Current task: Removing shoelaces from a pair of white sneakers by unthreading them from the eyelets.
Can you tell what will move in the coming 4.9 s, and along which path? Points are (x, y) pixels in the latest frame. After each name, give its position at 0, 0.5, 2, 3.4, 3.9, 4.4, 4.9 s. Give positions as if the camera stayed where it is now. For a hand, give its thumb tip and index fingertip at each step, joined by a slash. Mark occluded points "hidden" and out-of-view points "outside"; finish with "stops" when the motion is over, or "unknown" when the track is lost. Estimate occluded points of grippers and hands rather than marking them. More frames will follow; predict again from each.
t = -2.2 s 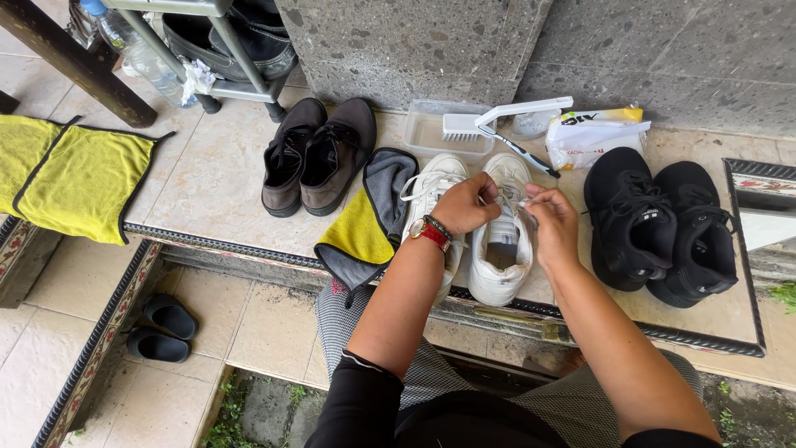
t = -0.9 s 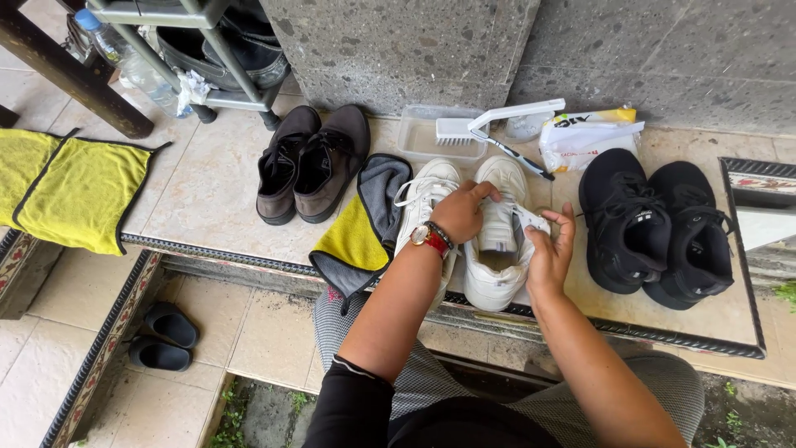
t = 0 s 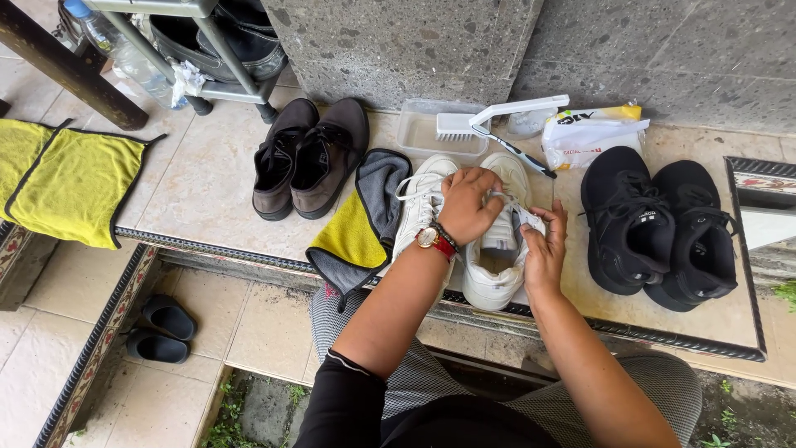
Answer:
left hand: (499, 199)/(498, 194) (497, 185)/(495, 174) (511, 221)/(511, 215) (509, 218)/(504, 204) (506, 221)/(504, 206) stops

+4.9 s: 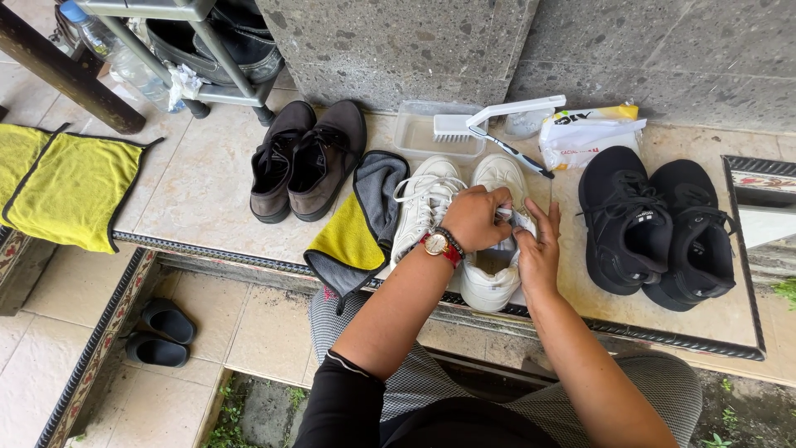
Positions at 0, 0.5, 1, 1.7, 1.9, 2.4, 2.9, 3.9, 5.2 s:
white shoelace: (505, 212) (505, 209) (499, 197) (500, 202) (493, 200) (491, 199) (492, 199) (501, 197) (494, 201)
left hand: (503, 224)/(503, 210) (506, 222)/(505, 206) (500, 206)/(496, 192) (497, 223)/(488, 197) (484, 206)/(482, 188) (488, 208)/(481, 188) (468, 176)/(460, 174) (492, 199)/(489, 196) (486, 212)/(480, 206)
right hand: (516, 231)/(528, 201) (515, 231)/(522, 207) (516, 230)/(521, 211) (519, 230)/(525, 207) (517, 229)/(514, 204) (488, 222)/(492, 204) (509, 203)/(507, 199) (499, 208)/(507, 186) (485, 211)/(492, 208)

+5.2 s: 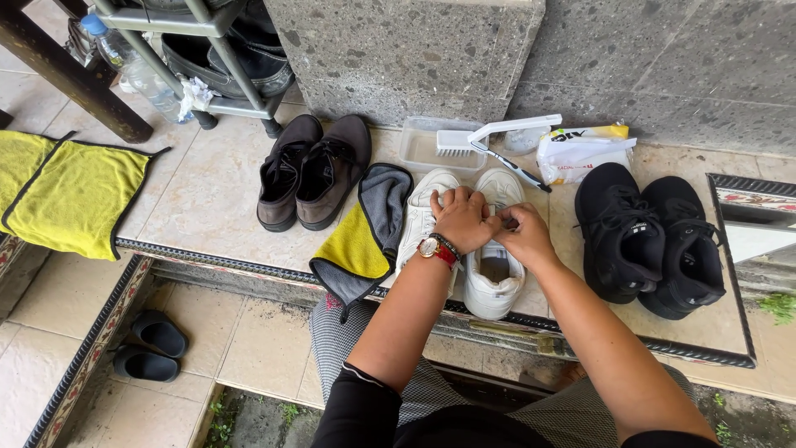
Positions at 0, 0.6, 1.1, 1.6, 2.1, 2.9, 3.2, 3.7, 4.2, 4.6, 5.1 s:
white shoelace: (498, 212) (501, 215) (531, 217) (501, 216) (519, 217) (502, 215) (501, 214) (499, 215) (502, 214) (507, 216) (513, 216)
left hand: (491, 222)/(484, 216) (494, 224)/(483, 215) (479, 209)/(483, 209) (464, 194)/(476, 187) (486, 216)/(486, 214) (486, 215)/(483, 215) (485, 213)/(482, 212) (481, 211)/(480, 211) (484, 213)/(484, 212) (486, 216)/(484, 214) (502, 221)/(484, 216)
right hand: (489, 222)/(495, 219) (518, 217)/(512, 213) (593, 193)/(591, 197) (504, 226)/(504, 213) (539, 214)/(538, 213) (505, 222)/(508, 209) (509, 223)/(506, 215) (503, 224)/(503, 216) (505, 222)/(505, 218) (516, 218)/(512, 218) (532, 216)/(525, 214)

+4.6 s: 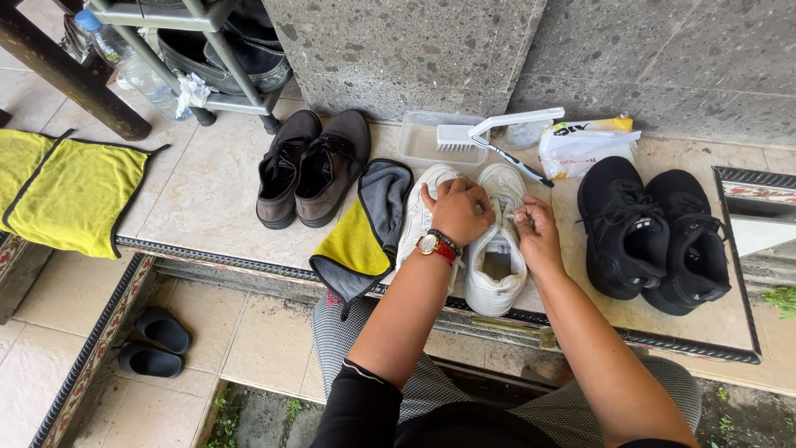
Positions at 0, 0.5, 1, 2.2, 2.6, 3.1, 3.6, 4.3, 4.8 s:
left hand: (488, 212)/(486, 210) (504, 217)/(486, 212) (500, 210)/(489, 196) (510, 219)/(507, 208) (504, 210)/(496, 211) (509, 210)/(508, 209) (491, 185)/(499, 183) (512, 214)/(499, 208) (503, 216)/(506, 211)
right hand: (518, 213)/(514, 214) (535, 212)/(528, 210) (504, 236)/(533, 197) (517, 240)/(530, 207) (533, 223)/(533, 208) (531, 224)/(533, 211) (532, 226)/(534, 215) (522, 224)/(533, 215) (521, 227)/(526, 213)

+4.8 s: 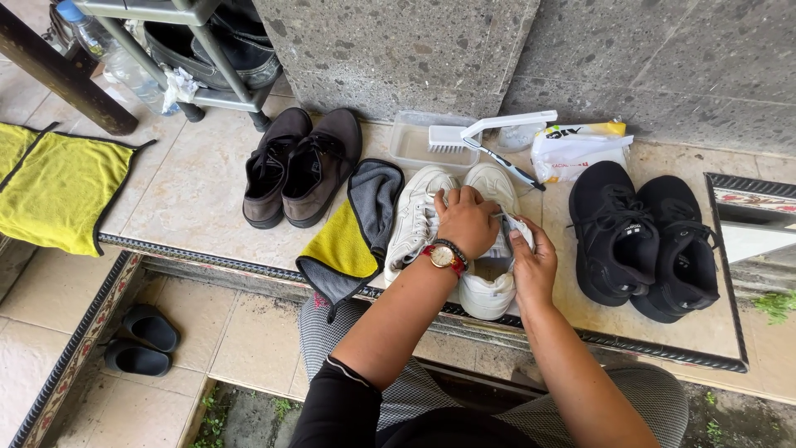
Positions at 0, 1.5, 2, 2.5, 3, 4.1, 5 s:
white shoelace: (500, 217) (496, 218) (488, 208) (495, 218) (494, 214) (493, 213) (500, 239)
left hand: (492, 220)/(495, 215) (497, 220)/(493, 215) (478, 191)/(481, 195) (497, 221)/(493, 216) (491, 212)/(487, 210) (482, 195)/(478, 199) (465, 179)/(483, 177)
right hand: (509, 232)/(514, 217) (506, 240)/(523, 218) (509, 240)/(525, 215) (506, 241)/(529, 209) (509, 242)/(532, 205) (511, 241)/(521, 212) (510, 241)/(525, 212)

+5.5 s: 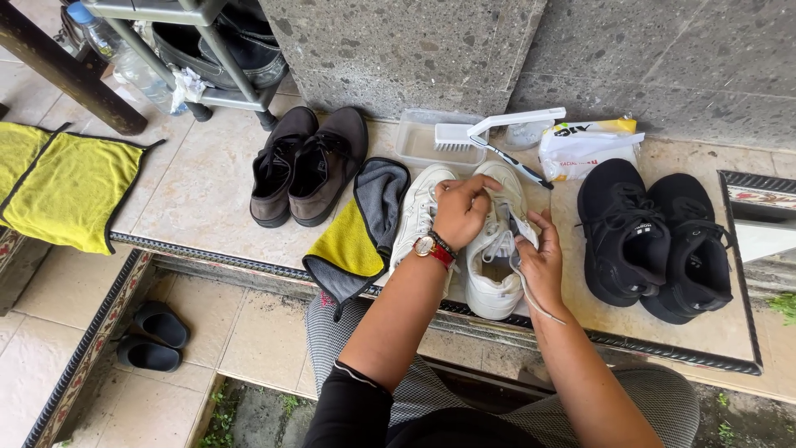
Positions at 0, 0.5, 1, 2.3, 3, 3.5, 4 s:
white shoelace: (506, 236) (500, 221) (500, 214) (500, 221) (495, 219) (504, 208) (507, 208)
left hand: (481, 200)/(500, 191) (476, 187)/(480, 181) (464, 183)/(476, 167) (492, 212)/(484, 189) (499, 234)/(492, 208) (493, 223)/(492, 209) (489, 211)/(492, 200)
right hand: (517, 239)/(531, 211) (518, 238)/(529, 210) (518, 237)/(527, 213) (507, 214)/(502, 233) (490, 211)/(494, 205) (516, 204)/(519, 191) (533, 204)/(534, 192)

